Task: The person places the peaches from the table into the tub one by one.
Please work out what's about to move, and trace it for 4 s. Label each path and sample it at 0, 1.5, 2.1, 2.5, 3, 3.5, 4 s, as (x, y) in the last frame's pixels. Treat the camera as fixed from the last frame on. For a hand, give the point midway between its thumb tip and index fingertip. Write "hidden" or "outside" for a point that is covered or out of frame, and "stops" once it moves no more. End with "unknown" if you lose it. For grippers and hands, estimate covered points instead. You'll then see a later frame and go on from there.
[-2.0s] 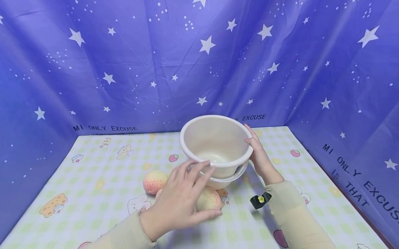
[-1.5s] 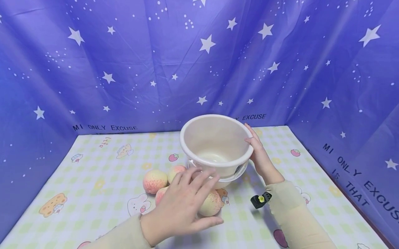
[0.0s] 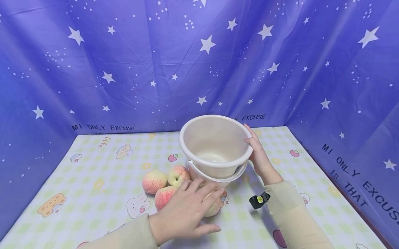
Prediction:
left hand: (228, 210) (225, 209) (223, 209) (221, 212) stops

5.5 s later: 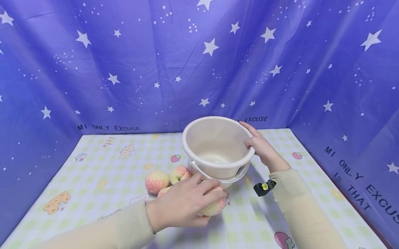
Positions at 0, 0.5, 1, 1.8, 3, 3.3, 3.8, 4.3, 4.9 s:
pale yellow peach: (212, 201) (216, 200) (220, 198) (235, 188) (230, 151) (226, 146) (221, 139) (218, 134) (217, 132)
left hand: (223, 206) (225, 206) (230, 204) (244, 193) (243, 156) (237, 150) (233, 141) (230, 135) (229, 134)

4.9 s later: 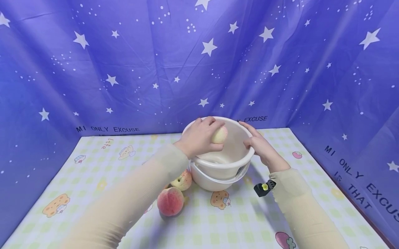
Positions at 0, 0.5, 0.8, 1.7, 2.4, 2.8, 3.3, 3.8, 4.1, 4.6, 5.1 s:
left hand: (229, 134) (229, 135) (229, 135) (230, 136) (228, 135) (226, 139) (222, 142) (215, 150) (210, 152) (202, 162) (198, 169)

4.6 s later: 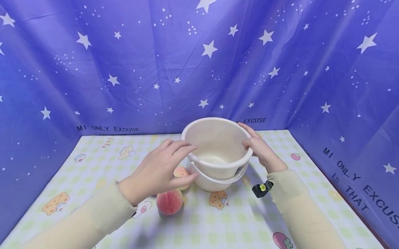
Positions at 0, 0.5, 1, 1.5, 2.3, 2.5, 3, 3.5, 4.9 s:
left hand: (201, 161) (197, 169) (195, 177) (194, 185) (193, 191) (191, 192) (188, 193) (188, 197) (186, 201)

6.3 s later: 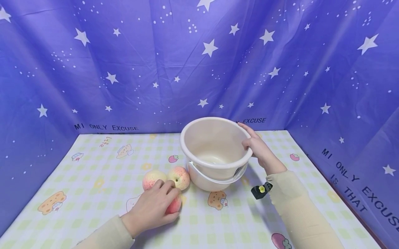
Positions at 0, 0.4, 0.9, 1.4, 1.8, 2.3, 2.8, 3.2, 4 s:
red-pink peach: (170, 203) (170, 205) (170, 206) (170, 205) (169, 204) (170, 203) (170, 201) (168, 197) (171, 189)
left hand: (184, 204) (185, 207) (186, 208) (186, 207) (185, 206) (184, 205) (185, 202) (184, 198) (186, 192)

